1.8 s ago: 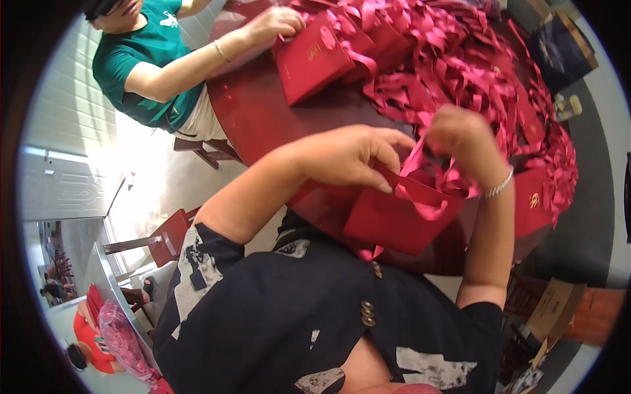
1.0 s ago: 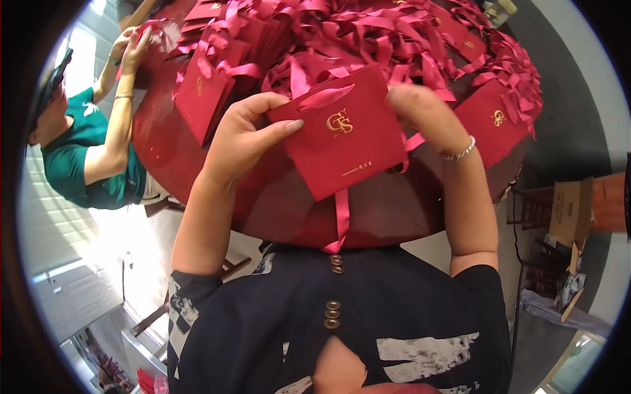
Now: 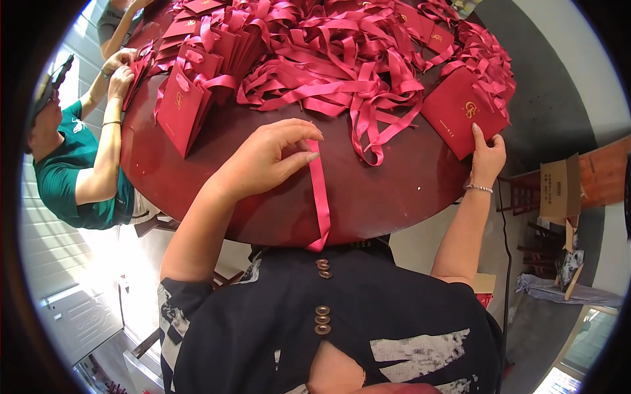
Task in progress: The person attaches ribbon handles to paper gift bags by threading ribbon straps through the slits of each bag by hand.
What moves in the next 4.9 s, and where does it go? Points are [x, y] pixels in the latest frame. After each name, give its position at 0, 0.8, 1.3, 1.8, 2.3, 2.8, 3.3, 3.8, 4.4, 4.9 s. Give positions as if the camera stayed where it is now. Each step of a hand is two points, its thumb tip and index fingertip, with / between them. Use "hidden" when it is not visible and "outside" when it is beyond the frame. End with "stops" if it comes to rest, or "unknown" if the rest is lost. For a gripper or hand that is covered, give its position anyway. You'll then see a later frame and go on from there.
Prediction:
red paper gift bag with gold logo: [463, 112] [474, 126] [465, 113] [472, 108] [473, 121] [475, 126] stops
red paper gift bag with gold logo: hidden hidden hidden hidden hidden hidden hidden hidden [290, 26] [275, 114]
pink satin ribbon strap: [319, 195] [322, 194] [320, 194] [319, 196] [320, 193] [322, 195] [331, 176] [320, 165] [330, 169] [335, 199]
left hand: [309, 157]/[319, 140] [314, 164]/[325, 150] [314, 161]/[324, 150] [309, 164]/[319, 152] [302, 187]/[322, 158] [281, 138]/[280, 128] [334, 10]/[331, 8] [376, 16]/[359, 0] outside [232, 83]/[234, 71]
right hand: [476, 124]/[480, 129] [447, 92]/[456, 93] [430, 121]/[465, 97] [440, 117]/[453, 90] [444, 116]/[451, 96] [306, 148]/[321, 136] [315, 128]/[317, 123] [305, 133]/[309, 126] [335, 95]/[324, 79] [313, 113]/[319, 107]

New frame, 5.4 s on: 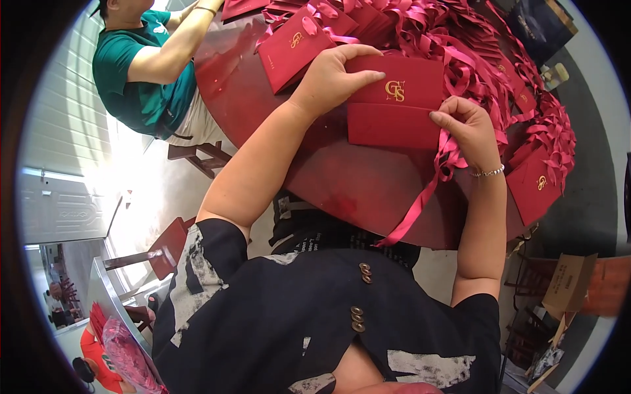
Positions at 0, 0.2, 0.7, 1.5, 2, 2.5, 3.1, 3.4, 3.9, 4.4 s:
red paper gift bag with gold logo: [394, 102] [384, 113] [373, 141] [374, 153] [375, 152] [373, 153] [370, 151] [371, 158] [363, 175] [361, 182]
pink satin ribbon strap: [422, 200] [424, 200] [427, 194] [427, 187] [423, 188] [421, 188] [415, 195] [415, 200] [417, 176] [399, 195]
left hand: [379, 71]/[379, 54] [380, 81]/[377, 64] [374, 110]/[372, 98] [381, 113]/[384, 113] [384, 115]/[382, 114] [384, 115]/[383, 109] [384, 114]/[386, 108] [387, 123]/[391, 114] [389, 154]/[397, 140] [383, 172]/[395, 159]
right hand: [433, 115]/[440, 117] [423, 120]/[428, 123] [430, 112]/[421, 104] [414, 118]/[411, 109] [404, 118]/[406, 112] [402, 119]/[404, 115] [405, 126]/[405, 118] [408, 122]/[411, 110] [413, 146]/[402, 145] [404, 155]/[403, 151]

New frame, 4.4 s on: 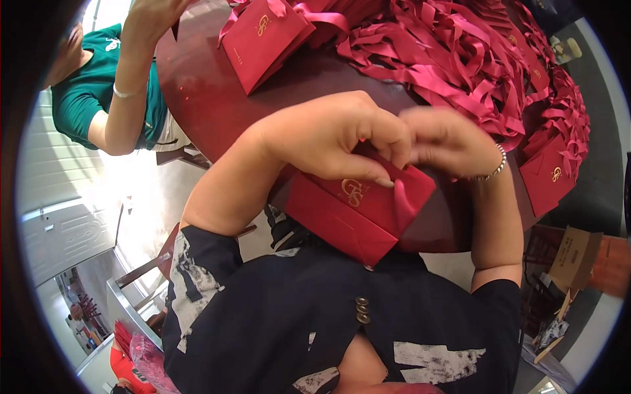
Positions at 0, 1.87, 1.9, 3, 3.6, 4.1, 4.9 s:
red paper gift bag with gold logo: [357, 202] [404, 122] [406, 121] [404, 139] [404, 137] [410, 142] [433, 188]
pink satin ribbon strap: [402, 205] [452, 97] [455, 98] [403, 97] [393, 94] [408, 101] [432, 204]
left hand: [383, 186]/[397, 172] [390, 92]/[387, 78] [387, 94]/[386, 78] [385, 104]/[395, 92] [378, 98]/[382, 90] [389, 115]/[392, 97] [403, 155]/[410, 150]
right hand: [407, 158]/[406, 151] [459, 64]/[450, 53] [454, 67]/[447, 59] [409, 101]/[407, 97] [398, 104]/[397, 94] [413, 102]/[417, 90] [432, 147]/[430, 139]

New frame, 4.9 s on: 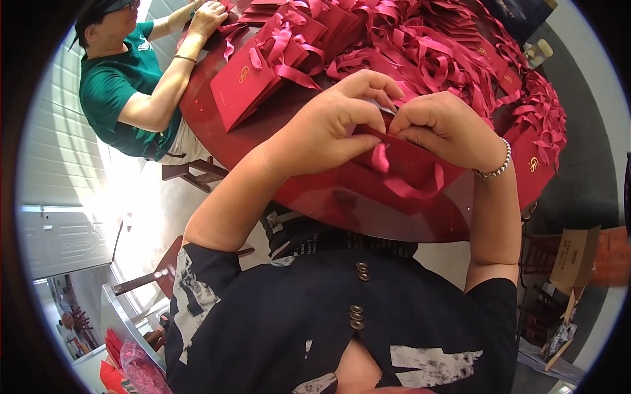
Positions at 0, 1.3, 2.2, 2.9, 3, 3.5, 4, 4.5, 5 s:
red paper gift bag with gold logo: [404, 173] [397, 148] [364, 149] [371, 166] [370, 167] [374, 173] [364, 174] [356, 170] [363, 169]
pink satin ribbon strap: [406, 188] [395, 116] hidden hidden hidden hidden [412, 161] [404, 144] hidden
left hand: [377, 148]/[381, 142] [359, 122]/[362, 111] [356, 100]/[369, 104] [359, 101]/[361, 107] [355, 96]/[354, 96] [390, 133]/[377, 131] [381, 141]/[363, 132] [372, 136]/[354, 126] [371, 135]/[367, 130]
right hand: [401, 141]/[398, 135] [442, 98]/[432, 84] [402, 114]/[400, 92] [396, 136]/[399, 131] [394, 141]/[396, 135] [401, 130]/[402, 122] [465, 102]/[468, 107] [413, 115]/[417, 98] [413, 106]/[404, 97]

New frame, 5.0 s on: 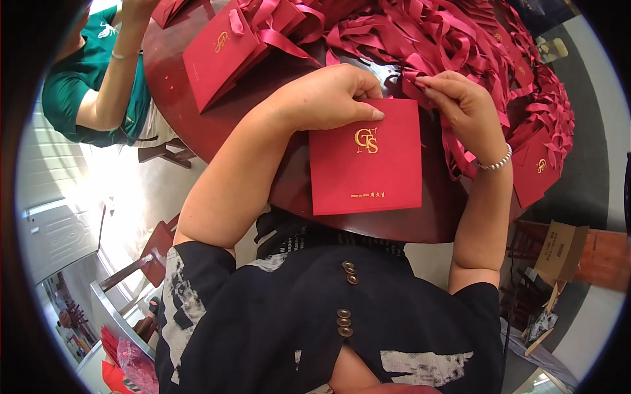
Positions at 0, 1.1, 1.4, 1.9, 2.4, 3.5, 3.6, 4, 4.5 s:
red paper gift bag with gold logo: [366, 158] [366, 157] [364, 157] [362, 156] [362, 154] [366, 190] [364, 196] [372, 200] [369, 156]
pink satin ribbon strap: [449, 133] [442, 123] [419, 105] [401, 100] [398, 98] [427, 197] [426, 195] [432, 179] [427, 107]
left hand: [377, 119]/[372, 111] [376, 114]/[369, 108] [375, 115]/[370, 107] [373, 114]/[370, 103] [372, 109]/[375, 101] [388, 164]/[399, 153] [390, 167]/[399, 156] [393, 165]/[397, 150] [380, 112]/[377, 93]
right hand: [429, 89]/[420, 78] [441, 94]/[436, 84] [407, 113]/[401, 105] [401, 110]/[401, 105] [399, 115]/[402, 115] [420, 152]/[406, 141] [420, 164]/[408, 155] [423, 96]/[421, 82] [438, 145]/[435, 133]

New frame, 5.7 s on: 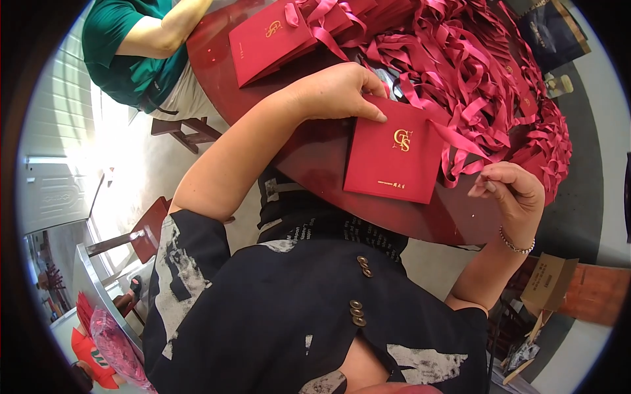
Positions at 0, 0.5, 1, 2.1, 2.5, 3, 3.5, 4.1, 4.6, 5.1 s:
red paper gift bag with gold logo: [396, 151] [397, 150] [391, 149] [394, 149] [405, 158] [427, 195] [426, 176] [416, 197] [421, 193] [459, 162]
pink satin ribbon strap: hidden hidden hidden hidden hidden hidden [457, 122] [438, 157] [435, 121] hidden
pink satin ribbon strap: [459, 142] [428, 115] [396, 110] [393, 105] [411, 113] [441, 169] [431, 151] [422, 168] [424, 166] [486, 142]
left hand: [377, 117]/[375, 105] [374, 119]/[374, 109] [376, 122]/[373, 111] [375, 112]/[379, 102] [386, 124]/[394, 114] [409, 155]/[421, 150] [407, 149]/[411, 139] [397, 156]/[407, 148] [407, 152]/[409, 144] [439, 130]/[457, 116]
right hand: [491, 184]/[486, 174] [427, 136]/[422, 127] [397, 117]/[397, 115] [392, 123]/[393, 113] [413, 114]/[415, 101] [434, 151]/[428, 146] [470, 94]/[469, 91] [418, 114]/[413, 141] [438, 93]/[437, 100] [505, 178]/[506, 165]

